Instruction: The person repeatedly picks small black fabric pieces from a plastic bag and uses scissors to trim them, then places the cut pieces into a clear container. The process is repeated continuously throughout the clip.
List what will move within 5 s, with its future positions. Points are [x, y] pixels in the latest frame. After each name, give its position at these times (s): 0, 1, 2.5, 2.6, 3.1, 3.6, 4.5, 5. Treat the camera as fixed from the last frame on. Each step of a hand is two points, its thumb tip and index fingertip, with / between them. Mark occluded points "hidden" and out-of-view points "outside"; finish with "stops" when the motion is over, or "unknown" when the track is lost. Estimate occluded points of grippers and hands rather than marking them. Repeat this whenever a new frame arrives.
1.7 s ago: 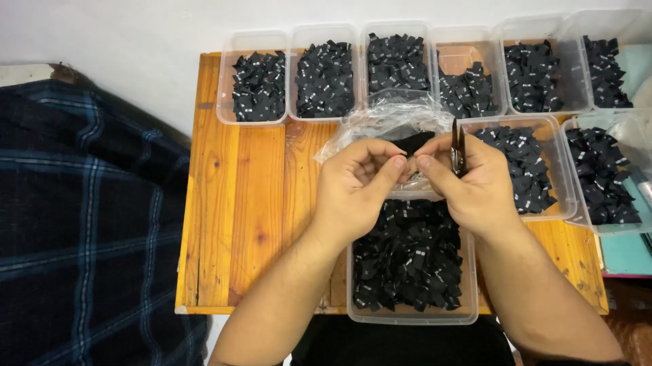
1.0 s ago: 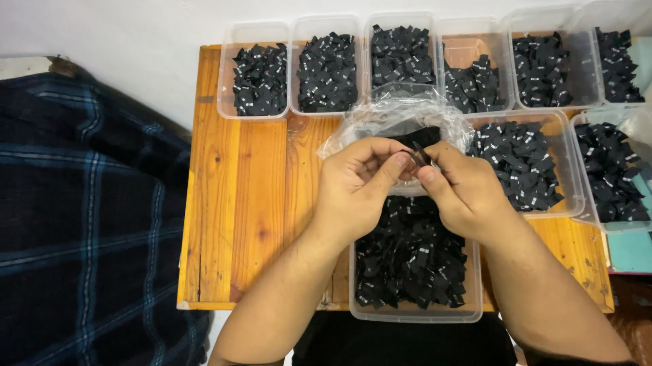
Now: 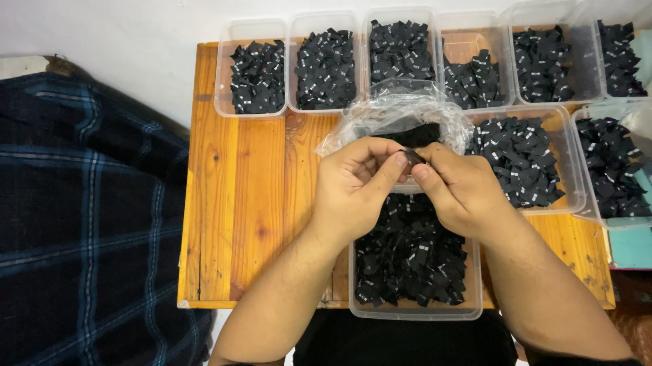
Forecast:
black thread snips: [417, 158] [450, 157] [460, 155] [460, 155] [459, 155] [463, 151] [461, 154] [438, 155]
left hand: [402, 155]/[407, 152] [402, 153]/[399, 142] [418, 163]/[421, 144] [414, 161]/[418, 148] [414, 159]/[417, 149] [400, 151]/[404, 144] [416, 159]/[417, 150] [401, 154]/[407, 151]
right hand: [418, 159]/[411, 168] [422, 164]/[421, 154] [425, 156]/[428, 149] [425, 153]/[428, 148] [425, 155]/[427, 149] [427, 153]/[429, 146] [428, 152]/[429, 149] [444, 158]/[417, 164]

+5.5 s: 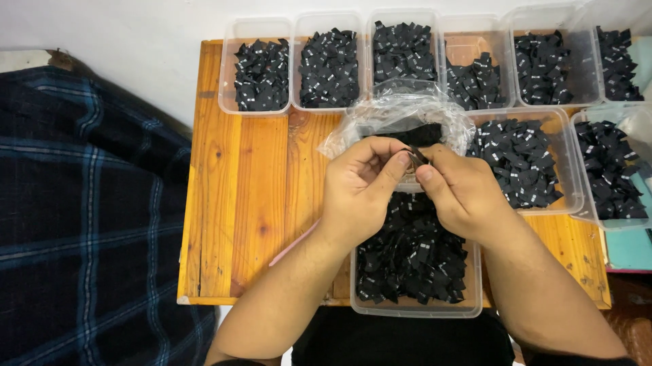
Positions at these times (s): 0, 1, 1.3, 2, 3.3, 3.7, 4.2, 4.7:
black thread snips: [420, 157] [416, 156] [432, 147] [473, 143] [648, 73] [547, 115] [442, 155] [451, 165]
small black fabric label: [410, 151] [410, 152] [413, 151] [423, 156] hidden hidden hidden hidden
left hand: [405, 150]/[408, 149] [405, 151]/[408, 150] [410, 155]/[412, 148] [406, 153]/[411, 132] [411, 151]/[411, 142] [409, 156]/[418, 147] [381, 200]/[391, 203] [385, 218]/[379, 220]
right hand: [424, 159]/[414, 172] [427, 160]/[419, 177] [440, 150]/[424, 175] [442, 149]/[439, 148] [635, 79]/[648, 100] [523, 111]/[541, 123] [427, 164]/[423, 135] [434, 169]/[429, 146]

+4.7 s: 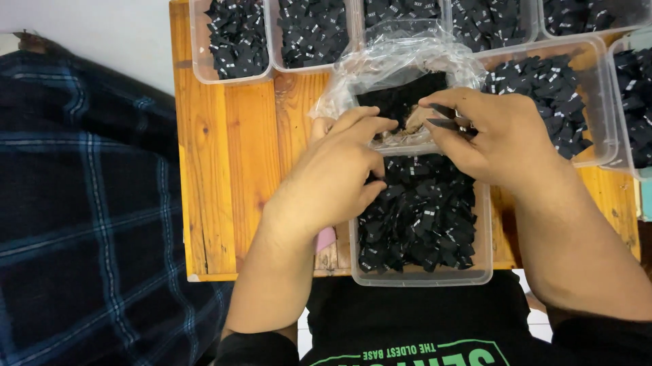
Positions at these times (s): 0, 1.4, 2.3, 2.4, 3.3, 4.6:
black thread snips: [453, 121] [476, 117] [459, 108] [446, 118] [409, 146] [407, 133]
small black fabric label: hidden [410, 152] [400, 134] [393, 130] [398, 146] [395, 138]
left hand: [382, 186]/[375, 189] [406, 156]/[403, 161] [393, 138]/[396, 145] [387, 133]/[385, 147] [397, 141]/[396, 161] [392, 131]/[391, 153]
right hand: [434, 128]/[427, 101] [429, 134]/[430, 133] [455, 124]/[424, 126] [459, 125]/[421, 142] [418, 143]/[418, 177] [423, 126]/[424, 173]

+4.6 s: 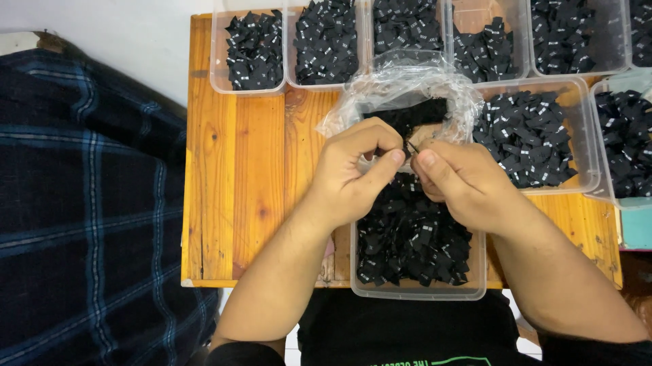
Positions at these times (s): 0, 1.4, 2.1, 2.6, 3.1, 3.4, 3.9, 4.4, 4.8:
black thread snips: [414, 150] [455, 145] [463, 143] [458, 146] [469, 136] [465, 139] [434, 143] [417, 148] [416, 148]
small black fabric label: [405, 153] [410, 154] [419, 145] [417, 150] [419, 148] [418, 151] [404, 140] [406, 148] [406, 147]
left hand: [403, 146]/[401, 166] [408, 151]/[415, 139] [403, 146]/[408, 132] [409, 150]/[412, 137] [413, 151]/[414, 134] [412, 150]/[414, 139] [395, 140]/[400, 134] [401, 147]/[404, 139] [404, 146]/[406, 141]
right hand: [429, 144]/[428, 188] [420, 155]/[420, 145] [424, 154]/[426, 144] [419, 155]/[421, 150] [429, 147]/[431, 139] [424, 149]/[426, 141] [440, 148]/[410, 156] [419, 152]/[410, 162] [420, 154]/[415, 167]

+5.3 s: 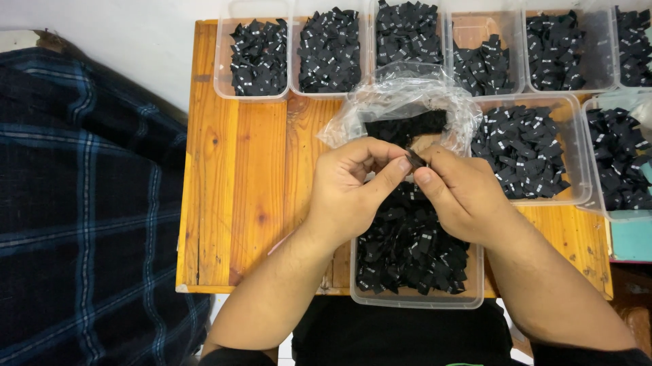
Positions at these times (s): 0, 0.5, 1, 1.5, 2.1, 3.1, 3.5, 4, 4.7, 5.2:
black thread snips: [417, 160] [417, 158] [463, 153] [486, 139] [555, 123] outside [600, 110] [472, 171] [464, 187] [469, 186]
small black fabric label: [410, 158] [410, 157] [419, 160] [429, 152] [486, 122] hidden hidden hidden hidden hidden
left hand: [408, 157]/[410, 152] [407, 156]/[409, 150] [412, 158]/[420, 144] [393, 141]/[396, 126] [384, 133]/[389, 119] [399, 146]/[406, 141] [382, 170]/[402, 172] [386, 187]/[399, 188] [403, 183]/[410, 185] [408, 203]/[413, 196]
right hand: [420, 167]/[415, 178] [422, 164]/[419, 184] [423, 161]/[423, 155] [449, 151]/[446, 147] [510, 124]/[514, 118] outside [561, 100]/[568, 84] [444, 167]/[439, 159] [428, 196]/[419, 169] [431, 200]/[437, 194]

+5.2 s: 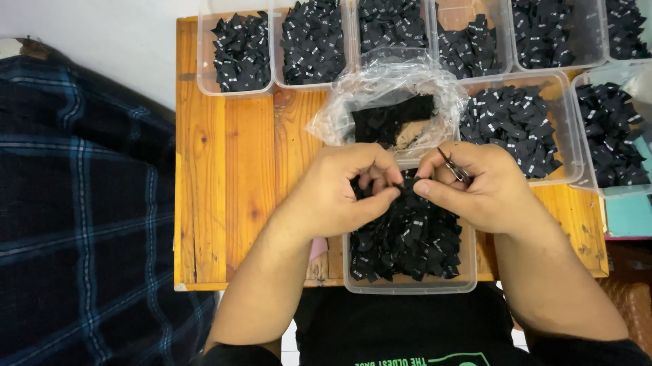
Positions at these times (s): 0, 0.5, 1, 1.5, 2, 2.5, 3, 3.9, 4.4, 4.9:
black thread snips: [455, 170] [456, 169] [468, 159] [474, 152] [452, 178] [455, 176] [469, 164] [477, 157] [469, 161] [467, 162]
small black fabric label: [406, 186] [410, 188] [404, 178] [405, 184] [406, 189] [405, 188] [417, 178] [424, 176] [418, 176] [415, 169]
left hand: [393, 190]/[397, 183] [407, 196]/[412, 181] [401, 179]/[409, 172] [392, 189]/[392, 204] [413, 201]/[397, 200] [416, 201]/[404, 185] [411, 189]/[410, 173] [417, 202]/[418, 175] [412, 184]/[411, 176] [408, 173]/[411, 163]
right hand: [418, 186]/[424, 180] [420, 189]/[423, 182] [428, 174]/[431, 171] [432, 165]/[434, 161] [414, 198]/[411, 183] [418, 184]/[422, 181] [429, 177]/[430, 171] [435, 171]/[433, 172] [429, 176]/[427, 171] [427, 167]/[427, 166]

